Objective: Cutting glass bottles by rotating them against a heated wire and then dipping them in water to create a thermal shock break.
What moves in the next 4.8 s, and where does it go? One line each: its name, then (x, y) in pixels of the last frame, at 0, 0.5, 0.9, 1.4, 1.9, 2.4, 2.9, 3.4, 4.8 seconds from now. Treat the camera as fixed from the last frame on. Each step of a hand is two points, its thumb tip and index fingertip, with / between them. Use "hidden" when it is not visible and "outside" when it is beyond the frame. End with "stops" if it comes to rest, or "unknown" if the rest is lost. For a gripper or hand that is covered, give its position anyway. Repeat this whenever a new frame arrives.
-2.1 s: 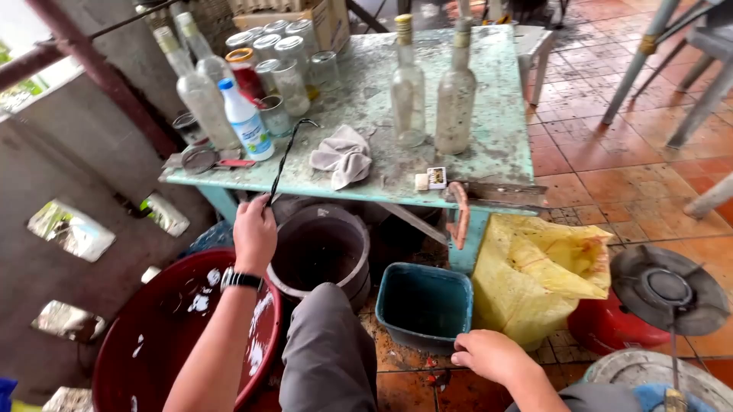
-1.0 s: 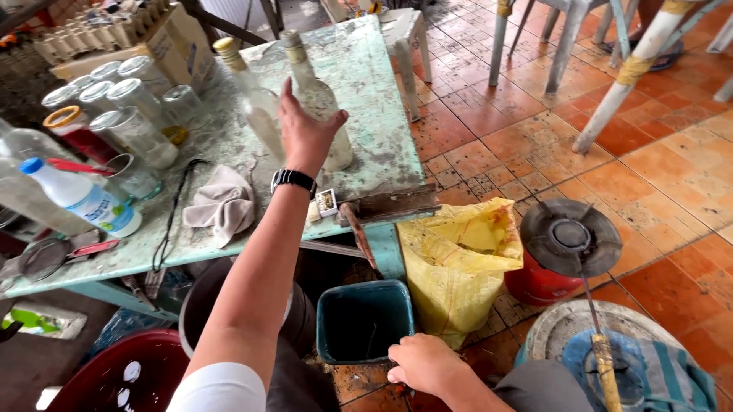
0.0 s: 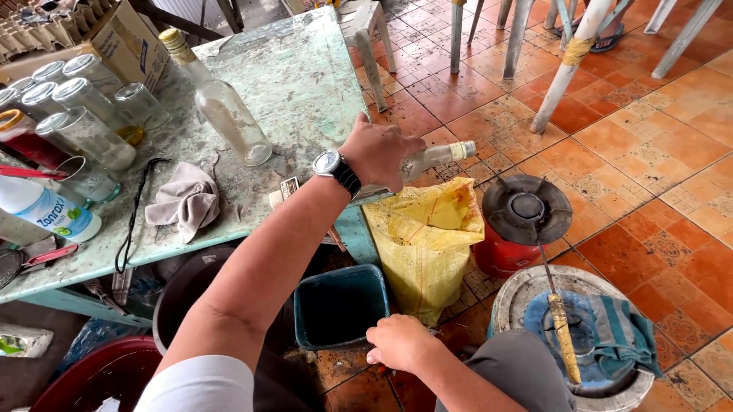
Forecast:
black twisted wire hook: (134, 209) (134, 209) (134, 209) (134, 209) (134, 209) (134, 209) (125, 195) (104, 193) hidden
left hand: (398, 187)/(423, 151) (406, 182)/(420, 110) (341, 218)/(334, 226) (299, 266)/(290, 281) (296, 277)/(296, 280) (289, 285)/(287, 287) (279, 276)/(270, 284) (292, 285)/(287, 290) (273, 274)/(262, 276)
right hand: (369, 357)/(382, 347) (371, 355)/(384, 347) (388, 351)/(398, 359) (397, 334)/(402, 346) (354, 324)/(363, 326) (162, 292)/(157, 281) (126, 244)/(136, 225) (141, 223)/(140, 221) (373, 307)/(379, 316)

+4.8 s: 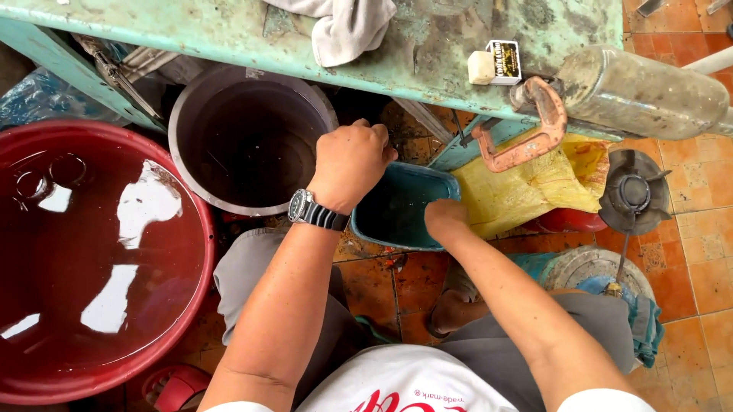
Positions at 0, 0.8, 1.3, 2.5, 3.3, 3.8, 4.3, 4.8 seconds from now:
black twisted wire hook: hidden (426, 220) hidden (431, 243) (532, 265) (640, 263) (631, 223) (587, 178)
cut-off glass bottle neck: hidden hidden hidden (372, 189) (484, 190) (601, 168) (574, 159) hidden
left hand: (392, 155)/(374, 151) (393, 158)/(379, 153) (393, 159)/(379, 156) (380, 147)/(374, 149) (365, 147)/(361, 153) (373, 155)/(366, 162) (380, 154)/(371, 157) (385, 161)/(377, 165)
right hand: (439, 220)/(438, 230) (439, 224)/(441, 223) (412, 228)/(415, 233) (459, 266)/(448, 262) (586, 329)/(558, 318) (681, 330)/(659, 313) (668, 267)/(655, 256) (608, 218)/(604, 207)

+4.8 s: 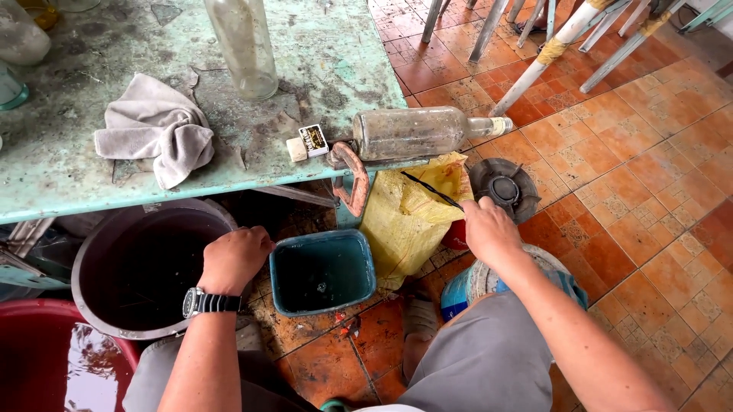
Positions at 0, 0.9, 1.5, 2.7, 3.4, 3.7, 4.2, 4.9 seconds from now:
black twisted wire hook: (440, 195) (492, 246) (364, 260) hidden (358, 263) (385, 262) (382, 240) (113, 112)
left hand: (266, 239)/(264, 245) (261, 234)/(254, 238) (263, 235)/(253, 234) (252, 234)/(249, 234) (255, 236)/(245, 238) (248, 241)/(242, 246) (258, 244)/(253, 245) (267, 239)/(256, 241)
right hand: (468, 219)/(465, 211) (566, 305)/(555, 289) (390, 270)/(391, 267) (334, 273)/(338, 275) (388, 285)/(392, 278) (428, 313)/(423, 292) (440, 298)/(431, 274) (141, 172)/(148, 147)

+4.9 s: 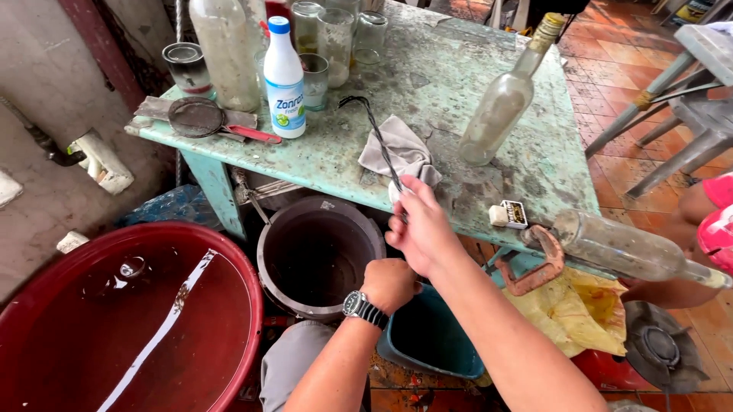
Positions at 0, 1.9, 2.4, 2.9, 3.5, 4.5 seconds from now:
black twisted wire hook: (383, 144) (339, 142) (339, 142) (339, 142) hidden hidden
right hand: (403, 195)/(406, 178) (479, 359)/(481, 362) (482, 367)/(487, 372) (482, 378)/(482, 376) (479, 380)/(480, 378) (472, 399)/(466, 389)

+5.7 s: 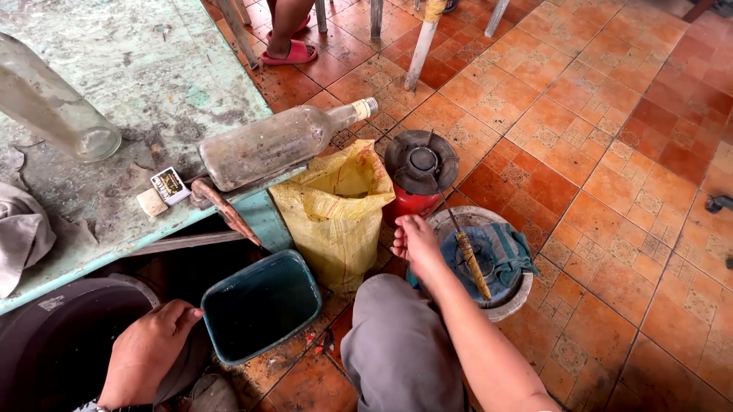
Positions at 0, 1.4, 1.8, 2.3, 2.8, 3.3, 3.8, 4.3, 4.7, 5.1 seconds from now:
left hand: (197, 314)/(189, 323) (205, 314)/(200, 307) (208, 312)/(202, 303) (209, 310)/(201, 302) (207, 311)/(200, 303) (209, 308)/(202, 302) (207, 309)/(203, 302) (201, 313)/(195, 319) (188, 323)/(196, 319) (184, 327)/(182, 334)
right hand: (401, 222)/(395, 226) (409, 201)/(402, 200) (409, 199)/(402, 199) (409, 200)/(403, 199) (410, 197)/(404, 198) (409, 198)/(404, 198) (410, 196)/(402, 200) (401, 208)/(397, 208) (347, 225)/(357, 225) (307, 319)/(314, 322)

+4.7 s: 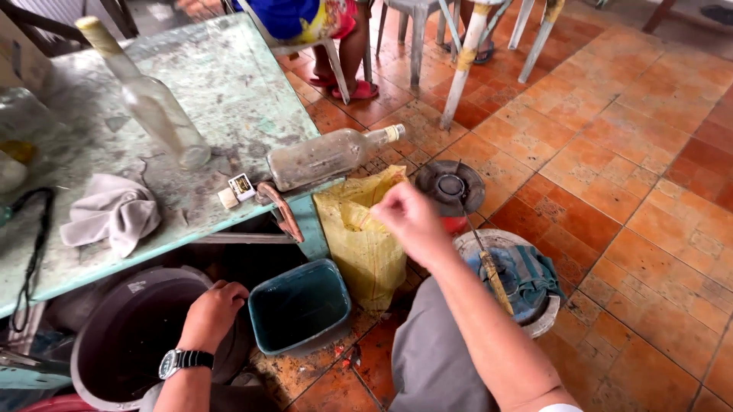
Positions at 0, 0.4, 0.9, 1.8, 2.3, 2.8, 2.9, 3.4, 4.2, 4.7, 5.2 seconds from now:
light gray cloth rag: (113, 213) (113, 213) (113, 213) (113, 213) (113, 207) (137, 217) (202, 259) (286, 290) (306, 284) (324, 291) (302, 286)
left hand: (240, 302)/(246, 300) (236, 304)/(234, 311) (234, 297)/(241, 299) (257, 281)/(251, 279) (159, 218)/(114, 220) (168, 263)/(171, 263) (265, 243)/(260, 238) (301, 281)/(302, 276) (258, 281)/(289, 266) (276, 257)/(295, 265) (268, 249)/(288, 255)
right hand: (373, 213)/(382, 215) (337, 304)/(343, 309) (337, 308)/(341, 301) (331, 305)/(334, 302) (326, 313)/(336, 303) (293, 272)/(286, 259) (291, 278)/(280, 270) (301, 309)/(281, 295) (341, 239)/(338, 255) (346, 227)/(337, 244) (341, 243)/(348, 275)

